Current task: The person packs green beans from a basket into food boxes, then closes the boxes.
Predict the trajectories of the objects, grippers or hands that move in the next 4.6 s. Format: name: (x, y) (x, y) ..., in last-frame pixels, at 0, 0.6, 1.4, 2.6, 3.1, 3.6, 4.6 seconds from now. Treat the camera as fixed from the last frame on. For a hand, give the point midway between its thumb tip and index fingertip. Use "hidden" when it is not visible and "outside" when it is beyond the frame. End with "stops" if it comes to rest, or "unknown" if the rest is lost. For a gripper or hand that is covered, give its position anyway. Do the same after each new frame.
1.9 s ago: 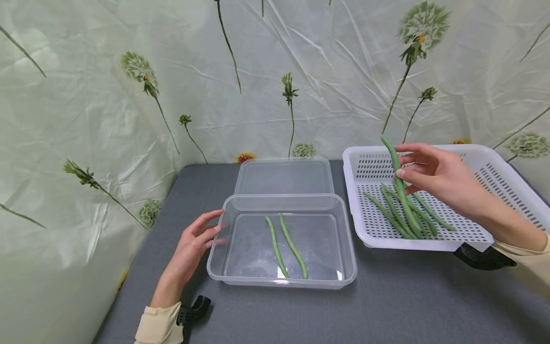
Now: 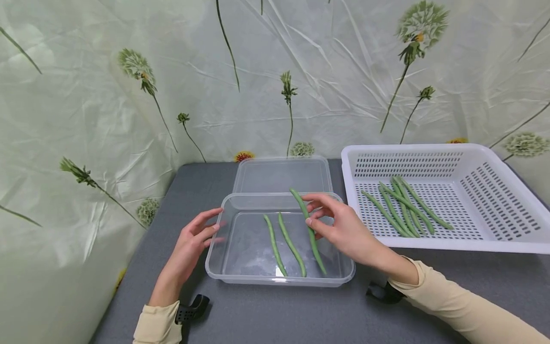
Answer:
green bean: (310, 230) (307, 239) (304, 245) stops
right hand: (301, 213) (295, 222) (297, 223) (317, 217) (348, 210) (377, 194) (399, 188)

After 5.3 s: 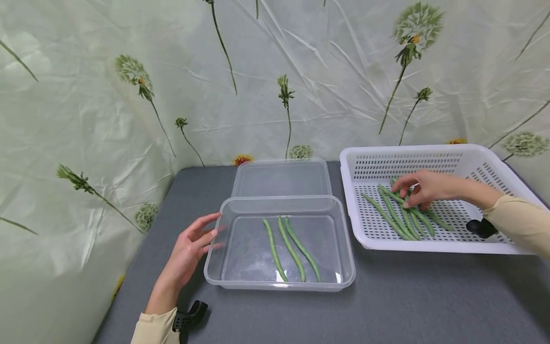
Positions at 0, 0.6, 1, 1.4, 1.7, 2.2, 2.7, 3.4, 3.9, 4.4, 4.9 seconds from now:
green bean: (410, 208) (413, 203) (415, 193) (413, 187) (410, 188) (402, 188) (393, 189) (364, 209) (331, 222) (307, 238) (309, 242)
right hand: (397, 200) (397, 198) (399, 186) (400, 176) (397, 179) (392, 178) (383, 177) (354, 192) (322, 209) (297, 229) (297, 229)

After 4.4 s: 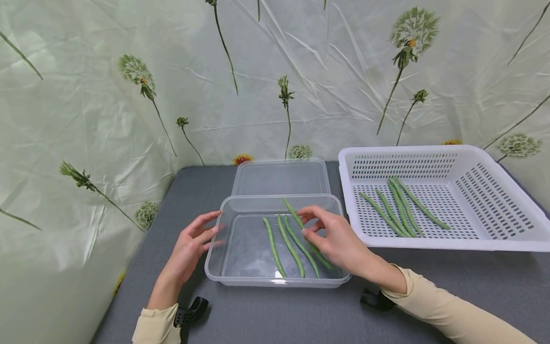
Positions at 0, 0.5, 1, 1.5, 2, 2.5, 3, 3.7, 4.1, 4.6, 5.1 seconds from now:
green bean: (307, 235) (308, 239) (300, 243) stops
right hand: (297, 227) (297, 227) (298, 228) (298, 227) (298, 225) (331, 217) (369, 186) (394, 173) (398, 174) (407, 180) (411, 190)

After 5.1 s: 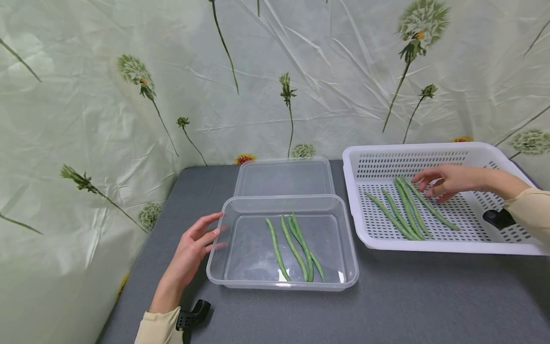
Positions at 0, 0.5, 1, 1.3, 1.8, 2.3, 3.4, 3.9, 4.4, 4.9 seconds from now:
green bean: (429, 206) (429, 206) (436, 200) (437, 198) (434, 189) (428, 181) (407, 183) (383, 202) (355, 220) (326, 224)
right hand: (419, 190) (414, 195) (419, 194) (419, 193) (417, 183) (416, 174) (397, 171) (377, 189) (351, 216) (318, 222)

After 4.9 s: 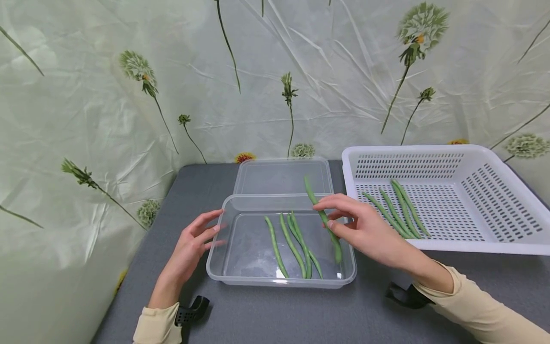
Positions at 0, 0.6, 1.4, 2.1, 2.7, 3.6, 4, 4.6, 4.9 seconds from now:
green bean: (327, 221) (305, 236) (304, 244) (300, 248) stops
right hand: (318, 220) (300, 233) (299, 235) (298, 235) (299, 233) (331, 221) (359, 206) (387, 185) (386, 183)

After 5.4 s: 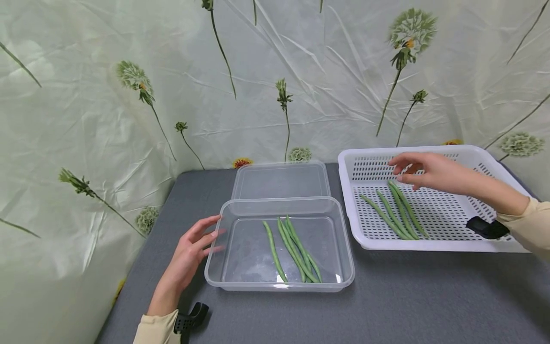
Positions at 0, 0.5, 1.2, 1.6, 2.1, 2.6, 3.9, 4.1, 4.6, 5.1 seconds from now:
green bean: (409, 208) (409, 208) (409, 208) (405, 207) (403, 206) (399, 197) (401, 177) (404, 179) (398, 185) (377, 199)
right hand: (394, 175) (399, 181) (395, 191) (391, 193) (388, 195) (388, 186) (393, 161) (396, 162) (394, 167) (377, 178)

